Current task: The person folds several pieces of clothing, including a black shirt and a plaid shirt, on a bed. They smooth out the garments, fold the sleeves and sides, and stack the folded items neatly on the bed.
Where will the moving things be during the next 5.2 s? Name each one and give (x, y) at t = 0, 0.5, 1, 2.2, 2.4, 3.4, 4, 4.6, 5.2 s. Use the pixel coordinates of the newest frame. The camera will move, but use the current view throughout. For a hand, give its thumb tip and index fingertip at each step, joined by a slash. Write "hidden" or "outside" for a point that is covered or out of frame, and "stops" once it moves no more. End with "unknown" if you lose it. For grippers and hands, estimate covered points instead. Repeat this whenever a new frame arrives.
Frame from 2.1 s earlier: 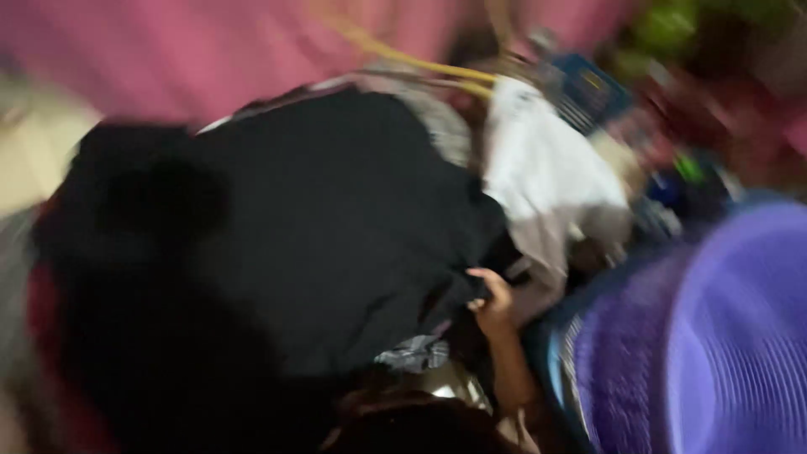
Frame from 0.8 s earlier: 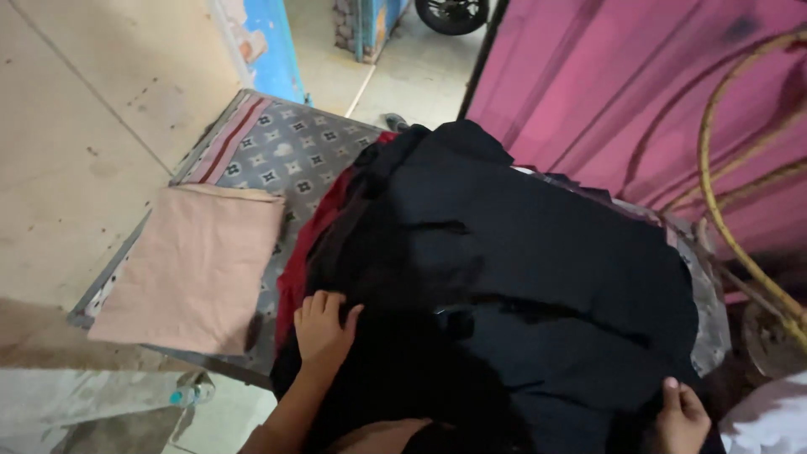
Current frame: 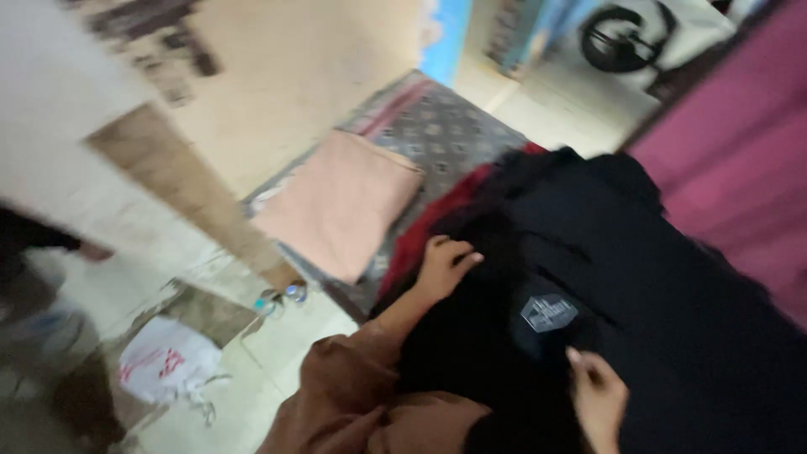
black shirt with white logos: (567, 328) (553, 298) (553, 296) (587, 301) (581, 295) (578, 300) (576, 317) (591, 317) (594, 323)
left hand: (478, 260)/(470, 254) (489, 289)/(480, 276) (480, 288)/(471, 284) (501, 203)/(494, 196) (460, 210)/(449, 193) (424, 244)/(414, 250) (476, 296)/(494, 268) (502, 195)/(496, 184) (520, 193)/(504, 188)

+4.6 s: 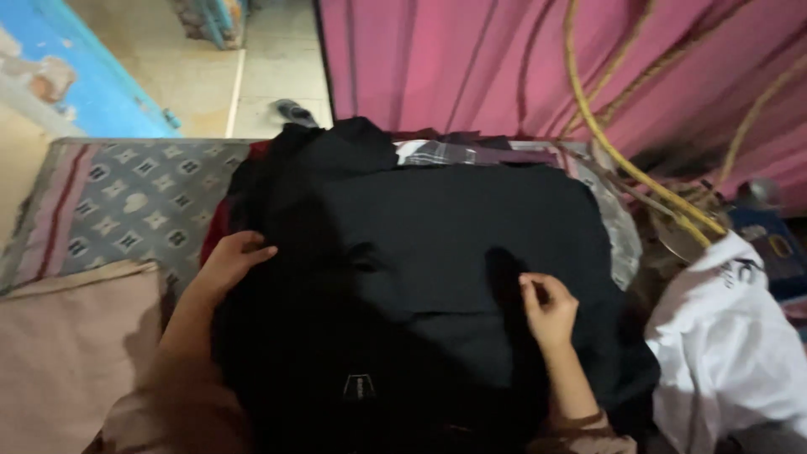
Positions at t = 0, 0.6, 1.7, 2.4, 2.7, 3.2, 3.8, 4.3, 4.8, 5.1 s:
black shirt with white logos: (416, 296) (426, 293) (392, 293) (410, 301) (395, 293) (394, 302) (389, 298) (383, 302) (351, 304) (331, 305)
left hand: (270, 251)/(262, 241) (285, 236)/(273, 238) (267, 231)/(269, 217) (259, 281)/(274, 279) (243, 280)/(254, 277) (259, 249)/(247, 239) (255, 246)/(247, 244) (247, 262)/(236, 248) (253, 309)/(253, 290) (252, 251)/(232, 239)
right hand: (524, 279)/(525, 276) (518, 280)/(519, 277) (508, 201)/(505, 191) (570, 326)/(559, 308) (560, 325)/(546, 304) (528, 248)/(536, 244) (527, 263)/(537, 252) (532, 242)/(543, 240) (458, 251)/(464, 234) (359, 239)/(378, 225)

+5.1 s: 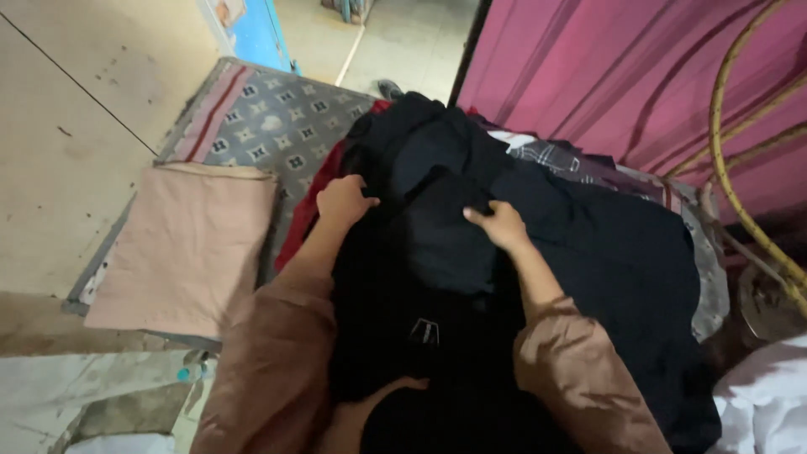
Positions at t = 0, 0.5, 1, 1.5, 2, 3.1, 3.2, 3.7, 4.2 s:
black shirt with white logos: (429, 265) (473, 284) (497, 291) (499, 293) (483, 282) (506, 287) (511, 297) (514, 262) (532, 253)
left hand: (375, 195)/(361, 181) (376, 196)/(373, 178) (458, 225)/(447, 217) (473, 226)/(462, 213) (480, 239)/(485, 215) (480, 272)/(492, 234) (465, 268)/(478, 234) (484, 306)/(489, 270) (500, 339)/(517, 306)
right hand: (470, 211)/(489, 203) (509, 313)/(515, 322) (505, 296)/(514, 262) (627, 299)/(652, 276) (649, 294)/(671, 293) (610, 300)/(638, 280) (610, 304)/(637, 283) (602, 345)/(632, 328) (697, 357)/(694, 353)

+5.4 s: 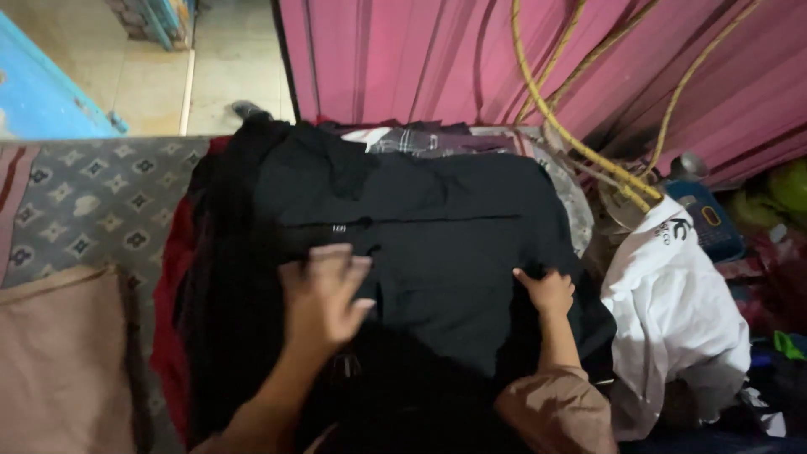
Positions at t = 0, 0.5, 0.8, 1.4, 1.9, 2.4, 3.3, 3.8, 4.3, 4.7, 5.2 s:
black shirt with white logos: (403, 284) (392, 271) (387, 271) (367, 273) (329, 278) (307, 301) (293, 285) (318, 289) (273, 316) (312, 317) (302, 349)
left hand: (365, 303)/(355, 260) (403, 310)/(405, 281) (402, 306)/(401, 277) (453, 316)/(460, 293) (411, 265)/(407, 254) (265, 277)/(256, 248) (258, 208)/(248, 201) (301, 220)/(285, 212) (160, 243)/(183, 226) (208, 296)/(222, 302) (190, 313)/(187, 305)
right hand: (515, 270)/(550, 268) (514, 263)/(541, 259) (470, 279)/(477, 245) (492, 301)/(486, 289) (389, 309)/(397, 287) (325, 312)/(315, 277) (256, 360)/(233, 332) (281, 352)/(265, 318) (399, 195)/(380, 199) (342, 243)/(340, 251) (309, 267)/(319, 260)

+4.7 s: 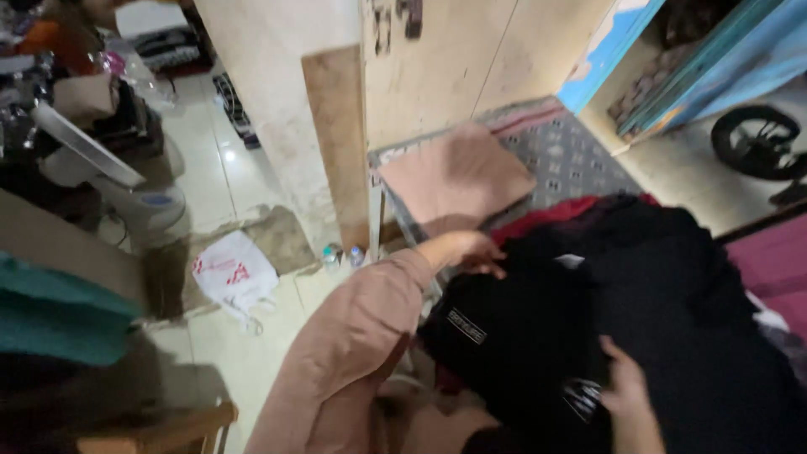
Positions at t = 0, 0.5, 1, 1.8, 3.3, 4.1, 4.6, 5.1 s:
black shirt with white logos: (523, 340) (491, 344) (487, 349) (497, 343) (498, 340) (463, 190) (458, 209) (449, 212)
left hand: (506, 254)/(505, 266) (485, 247)/(481, 240) (488, 248)/(478, 252) (459, 284)/(436, 276) (460, 297)/(450, 290) (430, 161)/(424, 156) (425, 173)/(418, 176) (402, 173)/(387, 190)
right hand: (605, 338)/(590, 337) (565, 318)/(570, 322) (571, 313)/(564, 320) (565, 331)/(592, 337) (552, 354)/(550, 357) (511, 221)/(506, 228) (494, 238)/(491, 232) (495, 229)/(490, 221)

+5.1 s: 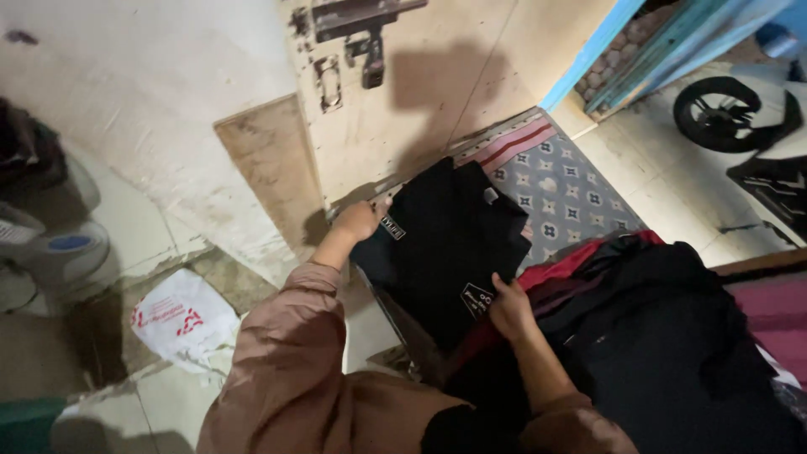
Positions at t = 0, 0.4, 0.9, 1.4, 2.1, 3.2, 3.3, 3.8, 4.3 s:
black shirt with white logos: (441, 252) (446, 257) (457, 266) (452, 255) (457, 257) (443, 190) stops
plain black garment: (668, 359) (668, 359) (668, 359) (668, 359) (668, 359) (668, 359) (668, 359) outside (668, 449)
left hand: (390, 201)/(371, 216) (361, 229)/(355, 230) (447, 215)/(452, 188) (465, 248)/(455, 211) (476, 312)/(471, 264) (471, 355)/(464, 331) (480, 352)/(470, 331) (576, 360)/(555, 332) (596, 328)/(573, 296)
right hand: (493, 273)/(487, 263) (458, 332)/(474, 318) (442, 346)/(460, 328) (505, 310)/(506, 301) (525, 275)/(533, 275) (578, 445)/(598, 432) outside outside outside

